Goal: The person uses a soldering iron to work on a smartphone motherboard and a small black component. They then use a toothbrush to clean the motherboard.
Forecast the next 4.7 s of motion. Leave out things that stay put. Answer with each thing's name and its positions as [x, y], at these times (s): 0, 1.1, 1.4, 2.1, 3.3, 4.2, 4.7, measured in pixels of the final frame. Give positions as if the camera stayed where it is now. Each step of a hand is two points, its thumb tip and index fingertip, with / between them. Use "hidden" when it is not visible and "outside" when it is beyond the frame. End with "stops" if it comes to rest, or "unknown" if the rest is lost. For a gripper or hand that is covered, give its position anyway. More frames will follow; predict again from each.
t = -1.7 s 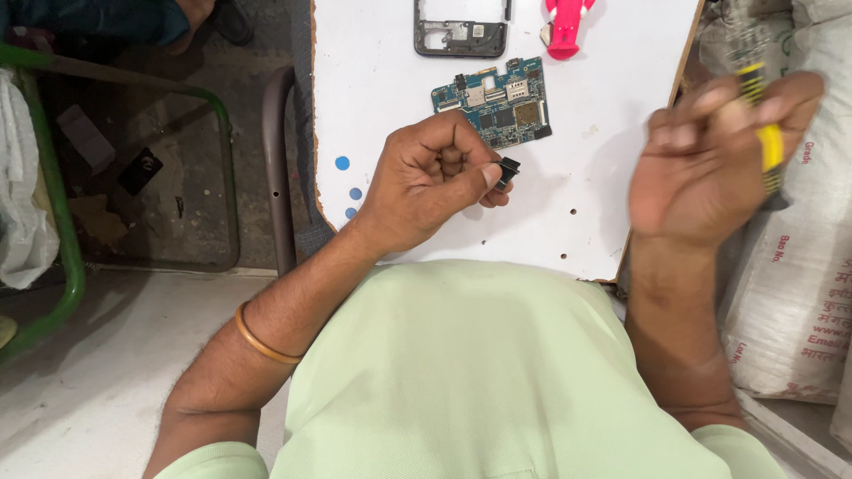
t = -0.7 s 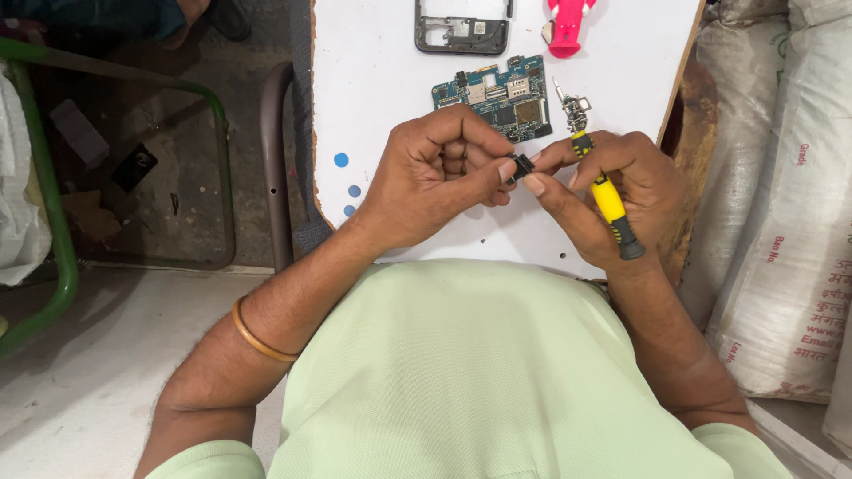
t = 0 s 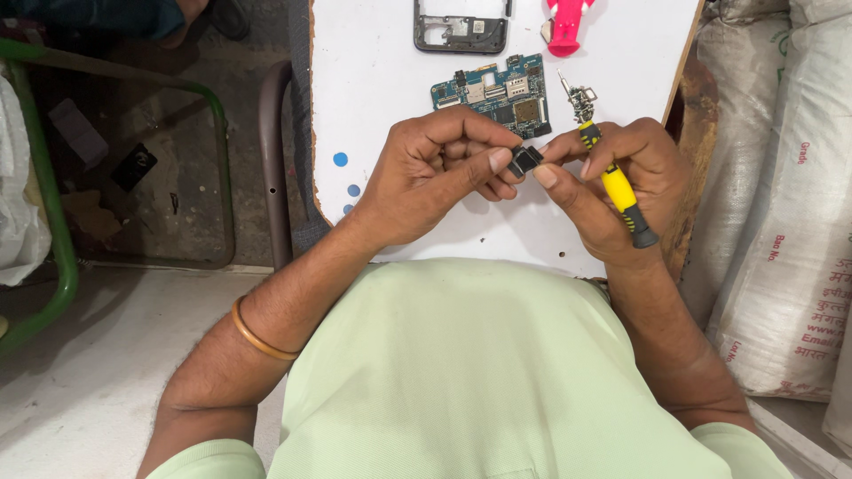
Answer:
yellow and black screwdriver: [607, 165] [602, 165] [602, 167] [606, 171] [589, 220] [611, 208] [616, 219]
left hand: [496, 158]/[511, 147] [496, 156]/[514, 146] [499, 156]/[515, 135] [515, 192]/[520, 135] [503, 173]/[508, 139] stops
right hand: [547, 171]/[591, 169] [538, 178]/[583, 163] [536, 179]/[580, 162] [542, 176]/[585, 161] [565, 211]/[547, 212] [607, 204]/[574, 218] [604, 211]/[576, 224]

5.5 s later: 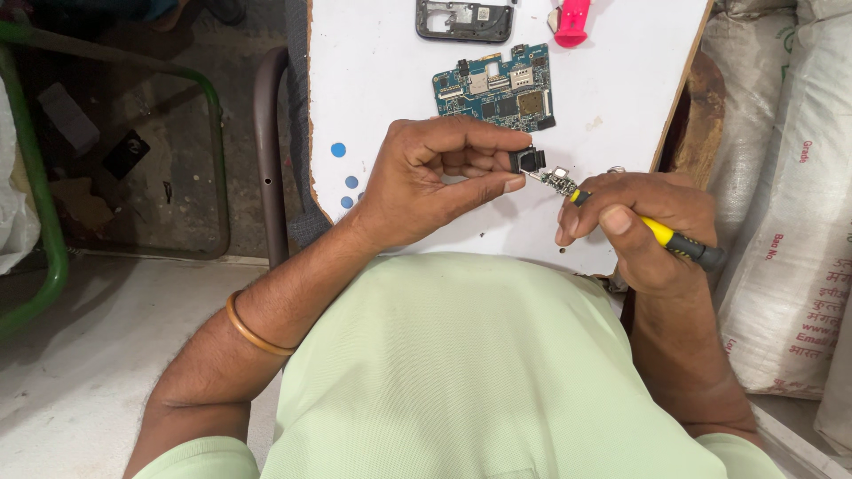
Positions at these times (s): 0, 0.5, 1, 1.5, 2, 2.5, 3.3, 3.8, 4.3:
yellow and black screwdriver: [628, 218] [615, 210] [619, 220] [617, 217] [608, 191] [613, 192] [609, 209] [619, 211] [612, 181]
right hand: [614, 214]/[583, 225] [600, 205]/[572, 217] [596, 214]/[575, 228] [607, 206]/[576, 224] [626, 173]/[592, 215] [647, 183]/[602, 216] [586, 201]/[564, 190] [596, 203]/[571, 194] [603, 175]/[577, 180]

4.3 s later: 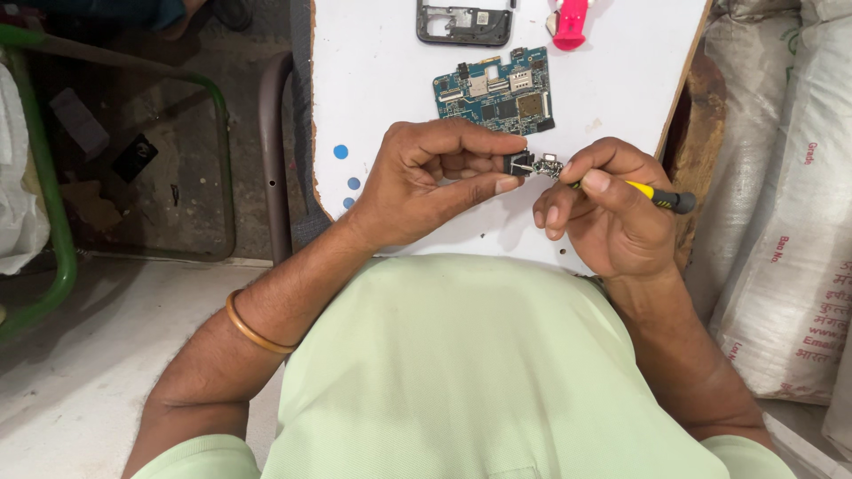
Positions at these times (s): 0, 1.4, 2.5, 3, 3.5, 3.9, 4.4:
yellow and black screwdriver: [610, 185] [642, 197] [622, 162] [616, 196] [638, 198] [613, 177] [588, 175]
left hand: [507, 185]/[519, 150] [510, 176]/[514, 141] [510, 186]/[521, 152] [503, 179]/[518, 143] [511, 182]/[519, 146] [513, 174]/[508, 140] [520, 197]/[511, 159]
right hand: [601, 179]/[575, 184] [614, 197]/[588, 174] [607, 157]/[582, 159] [583, 188]/[569, 172] [615, 189]/[605, 168] [581, 162]/[589, 153] [546, 171]/[561, 160]

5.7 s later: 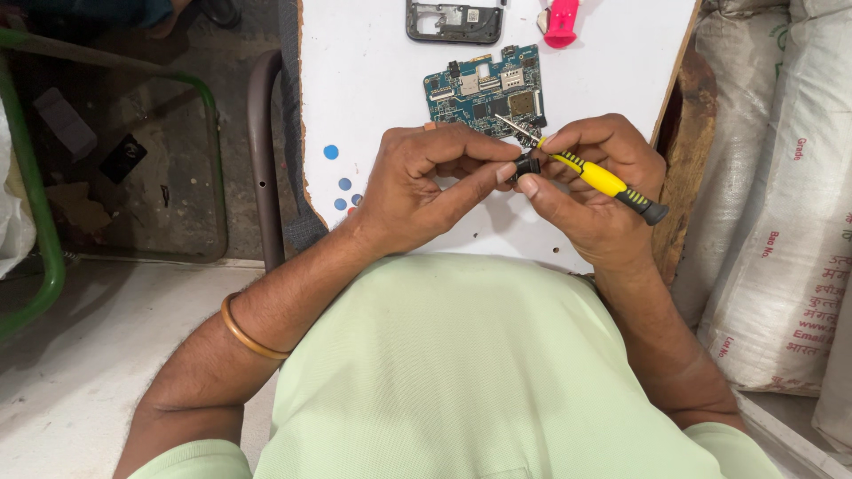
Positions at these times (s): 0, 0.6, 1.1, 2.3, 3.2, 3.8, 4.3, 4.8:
yellow and black screwdriver: [584, 168] [572, 170] [570, 167] [586, 160] [571, 167] [573, 165] [564, 170] [601, 186]
small black phone component: [526, 166] [525, 170] [524, 167] [522, 155] [514, 160] [512, 155] [513, 163] [496, 139]
left hand: [505, 171]/[513, 159] [504, 170]/[514, 164] [506, 170]/[512, 164] [506, 171]/[519, 123] [504, 172]/[497, 157] [501, 170]/[493, 152] [503, 176]/[495, 160] [486, 148]/[495, 95]
right hand: [531, 177]/[555, 143] [517, 178]/[543, 151] [519, 177]/[538, 149] [538, 158]/[557, 139] [530, 157]/[548, 139] [528, 160]/[553, 137] [526, 158]/[541, 137] [570, 170]/[579, 152]

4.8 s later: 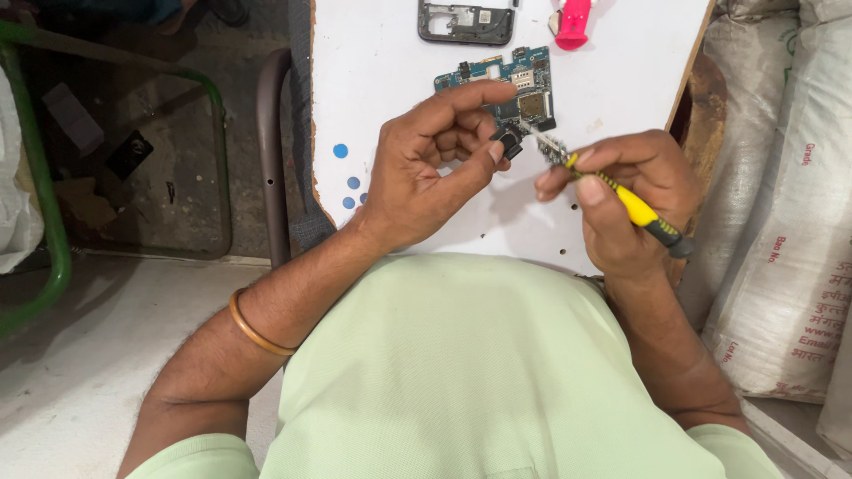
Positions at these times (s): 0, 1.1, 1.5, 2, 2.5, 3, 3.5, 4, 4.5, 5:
yellow and black screwdriver: [612, 190] [604, 191] [614, 193] [600, 193] [615, 177] [634, 184] [614, 180] [612, 199] [599, 203] [571, 214]
left hand: [496, 150]/[508, 97] [495, 145]/[517, 114] [496, 145]/[516, 114] [497, 147]/[516, 116] [497, 152]/[515, 122] [495, 149]/[514, 119] stops
right hand: [581, 174]/[590, 156] [578, 166]/[574, 161] [586, 173]/[581, 166] [573, 167]/[571, 161] [580, 156]/[571, 156] [603, 166]/[590, 161] [589, 161]/[580, 157] [582, 173]/[578, 169] [570, 174]/[569, 169] [550, 184]/[551, 174]

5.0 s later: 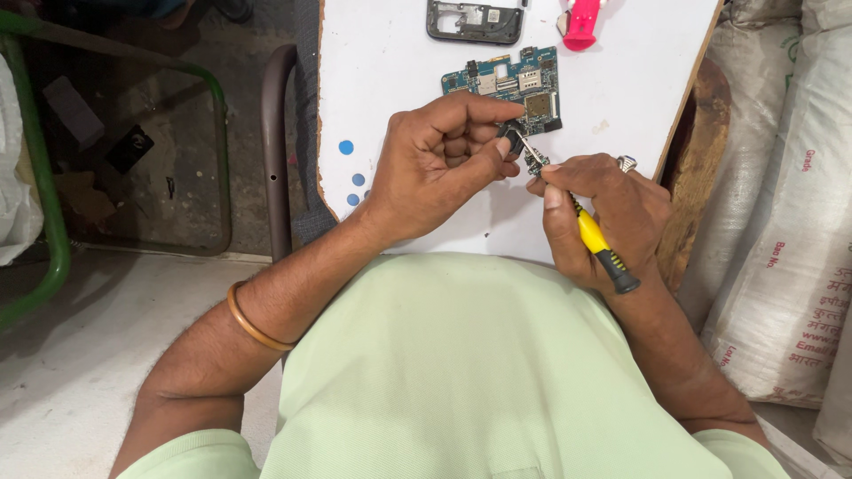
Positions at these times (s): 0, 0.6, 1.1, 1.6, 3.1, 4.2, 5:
yellow and black screwdriver: [576, 213] [664, 169] [662, 168] [646, 164] [568, 187] outside outside
small black phone component: [511, 137] [508, 134] [493, 164] [479, 192] stops
blue smartphone motherboard: [502, 92] [502, 92] [502, 92] [510, 112] [480, 179] outside outside
left hand: [500, 144]/[516, 115] [493, 141]/[508, 104] [503, 170]/[499, 100] [485, 174]/[456, 82] [461, 187]/[460, 135] outside outside
right hand: [555, 183]/[557, 173] [650, 153]/[638, 143] [642, 150]/[641, 140] [616, 144]/[619, 130] [522, 186]/[533, 163] outside outside

